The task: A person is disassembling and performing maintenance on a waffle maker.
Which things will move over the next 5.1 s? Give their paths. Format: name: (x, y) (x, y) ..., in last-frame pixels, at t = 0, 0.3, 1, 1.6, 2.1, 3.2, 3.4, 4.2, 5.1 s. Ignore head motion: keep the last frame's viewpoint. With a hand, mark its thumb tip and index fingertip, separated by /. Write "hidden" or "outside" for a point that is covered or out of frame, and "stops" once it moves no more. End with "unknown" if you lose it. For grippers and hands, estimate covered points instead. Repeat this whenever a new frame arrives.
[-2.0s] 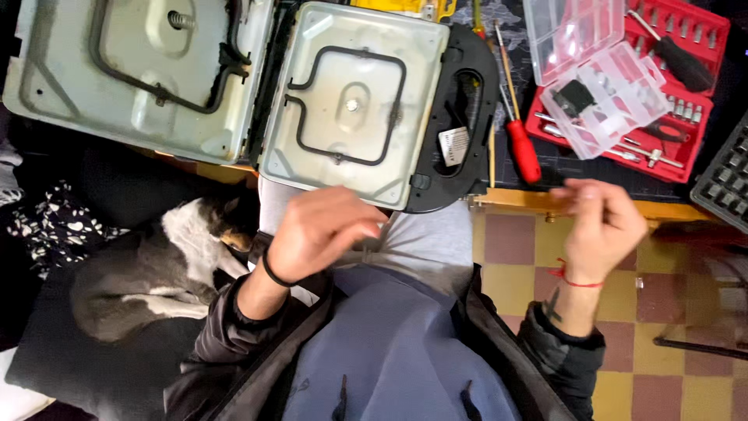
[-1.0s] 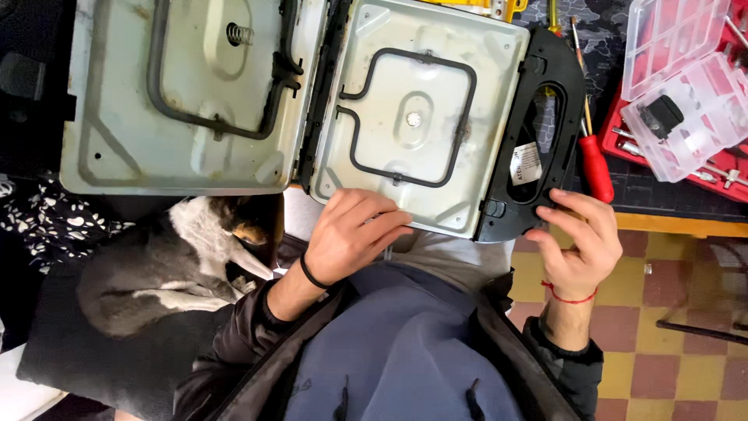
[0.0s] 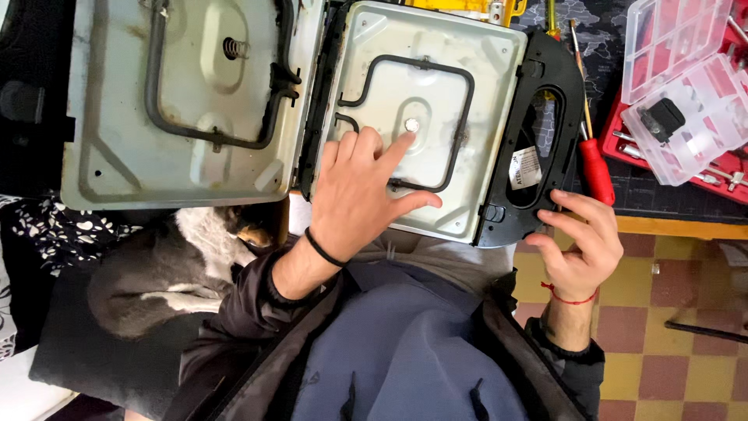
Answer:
small black plastic latch clip: (662, 119) (662, 119) (662, 119) (662, 119) (662, 119) (671, 117) (640, 143) (515, 179) (431, 143)
left hand: (442, 206)/(407, 135) (437, 219)/(414, 153) (444, 225)/(440, 190) (411, 239)/(430, 228) (436, 233)/(433, 226) (460, 249)/(458, 227) (475, 216)/(486, 186) (497, 204)/(507, 183) (422, 162)/(427, 167)
right hand: (527, 237)/(544, 215) (525, 237)/(544, 216) (525, 234)/(543, 213) (532, 235)/(546, 209) (565, 224)/(572, 201) (658, 133)/(684, 121) (629, 157)/(651, 141) (520, 182)/(514, 177) (582, 183)/(595, 162)

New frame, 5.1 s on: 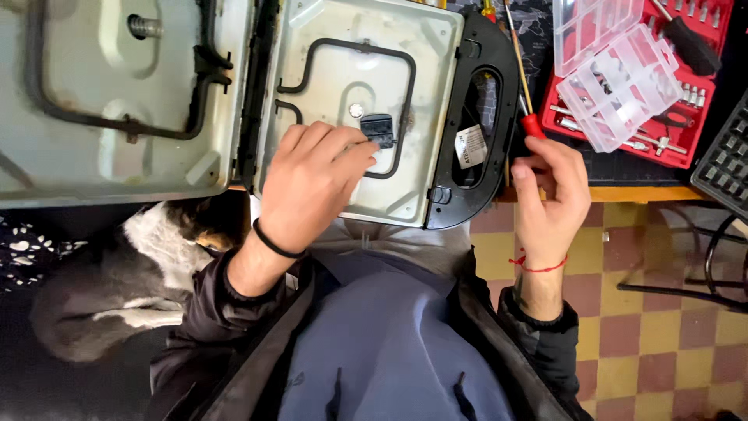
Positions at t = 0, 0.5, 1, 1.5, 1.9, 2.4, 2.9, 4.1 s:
left hand: (365, 149)/(371, 154) (439, 235)/(453, 183) (443, 236)/(457, 184) (448, 235)/(471, 182) (455, 225)/(468, 187) (453, 225)/(460, 188) (446, 243)/(455, 174) (464, 228)/(472, 186)
right hand: (522, 160)/(532, 139) (506, 150)/(520, 122) (507, 157)/(518, 125) (511, 159)/(516, 130) (511, 159)/(516, 130) (514, 123)/(522, 90) (492, 79)/(477, 53) (509, 175)/(512, 151)

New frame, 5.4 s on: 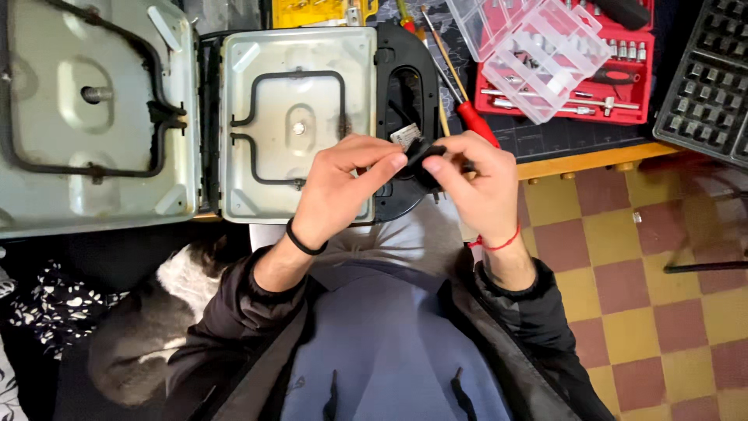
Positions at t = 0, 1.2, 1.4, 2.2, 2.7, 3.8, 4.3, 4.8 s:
small black plastic latch clip: (421, 160) (468, 130) (467, 131) (447, 127) (447, 126) stops
left hand: (399, 157)/(410, 152) (381, 149)/(380, 156) (384, 152)/(385, 159) (379, 150)/(383, 157) (379, 155)/(386, 158) (423, 207)/(436, 142) (418, 207)/(438, 144) (415, 199)/(433, 144)
right hand: (426, 157)/(430, 150) (480, 134)/(474, 114) (479, 134)/(473, 115) (463, 130)/(461, 103) (455, 126)/(453, 102) (451, 123)/(449, 101) (449, 122)/(447, 101) (437, 124)/(437, 104)

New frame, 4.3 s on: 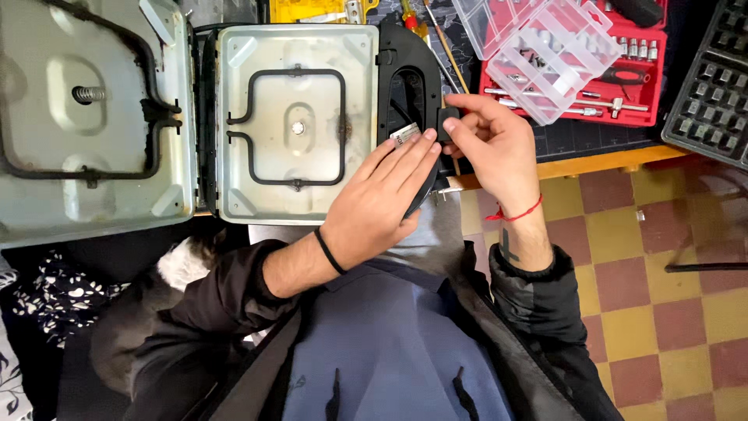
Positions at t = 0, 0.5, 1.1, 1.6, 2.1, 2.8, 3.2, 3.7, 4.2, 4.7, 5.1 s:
small black plastic latch clip: (448, 124) (447, 120) (447, 119) (449, 118) (450, 118) (451, 115) (452, 115) (452, 116) (454, 117) (461, 111) (457, 121)
left hand: (418, 208)/(439, 146) (415, 201)/(435, 145) (429, 217)/(437, 152) (421, 176)/(420, 112) (423, 184)/(407, 97) (434, 196)/(405, 153) (436, 193)/(409, 170) (433, 178)/(410, 167) (424, 179)/(405, 177) (416, 176)/(402, 167) (416, 176)/(402, 166)
right hand: (451, 122)/(450, 100) (439, 125)/(439, 103) (438, 122)/(443, 99) (440, 120)/(440, 95) (446, 121)/(442, 96) (450, 121)/(460, 126) (450, 119)/(454, 130) (451, 119)/(450, 130) (455, 119)/(452, 130) (474, 113)/(463, 121) (469, 123)/(467, 109)

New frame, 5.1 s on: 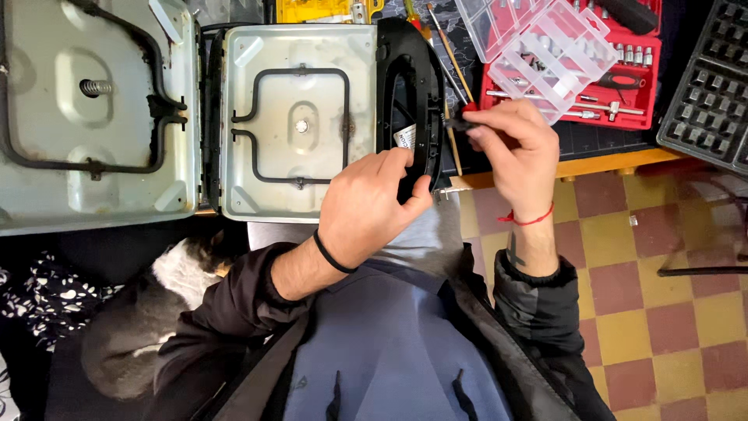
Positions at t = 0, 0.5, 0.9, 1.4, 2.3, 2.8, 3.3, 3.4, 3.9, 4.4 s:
small black plastic latch clip: (459, 123) (444, 126) stops
left hand: (420, 175)/(406, 166) (422, 175)/(407, 164) (423, 177)/(408, 165) (423, 175)/(408, 168) (432, 186)/(412, 176) (429, 190)/(414, 174) (425, 200)/(411, 174) (423, 200)/(411, 178) (423, 201)/(410, 181) (427, 204)/(430, 144)
right hand: (471, 125)/(469, 111) (459, 122)/(451, 120) (460, 124)/(453, 122) (453, 140)/(458, 118) (454, 139)/(458, 119) (449, 144)/(456, 117) (446, 148)/(456, 115) (446, 148)/(456, 120) (444, 148)/(455, 124) (451, 143)/(455, 123)

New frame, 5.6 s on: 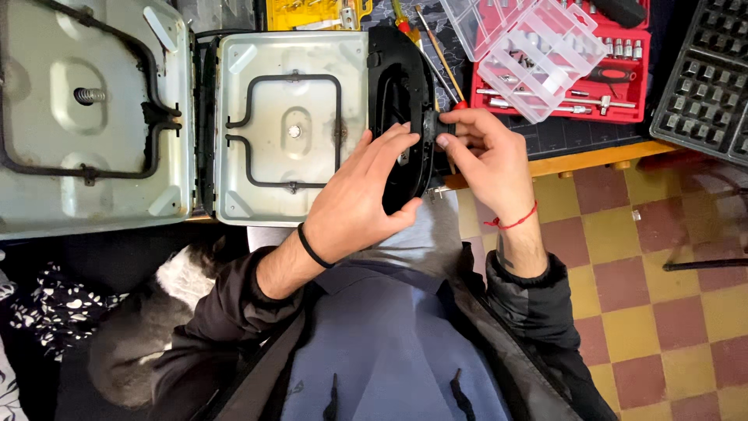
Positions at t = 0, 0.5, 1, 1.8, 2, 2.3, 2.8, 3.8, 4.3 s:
left hand: (416, 199)/(420, 135) (422, 201)/(424, 137) (430, 204)/(424, 141) (419, 180)/(428, 126) (419, 179)/(426, 127) (420, 178)/(428, 128) (418, 176)/(426, 127) (420, 176)/(425, 117) (419, 186)/(423, 116)
right hand: (446, 137)/(445, 118) (444, 142)/(444, 117) (441, 142)/(444, 112) (443, 138)/(448, 102) (441, 136)/(443, 107) (455, 127)/(443, 109) (442, 130)/(437, 111) (423, 147)/(427, 130) (422, 147)/(426, 114)

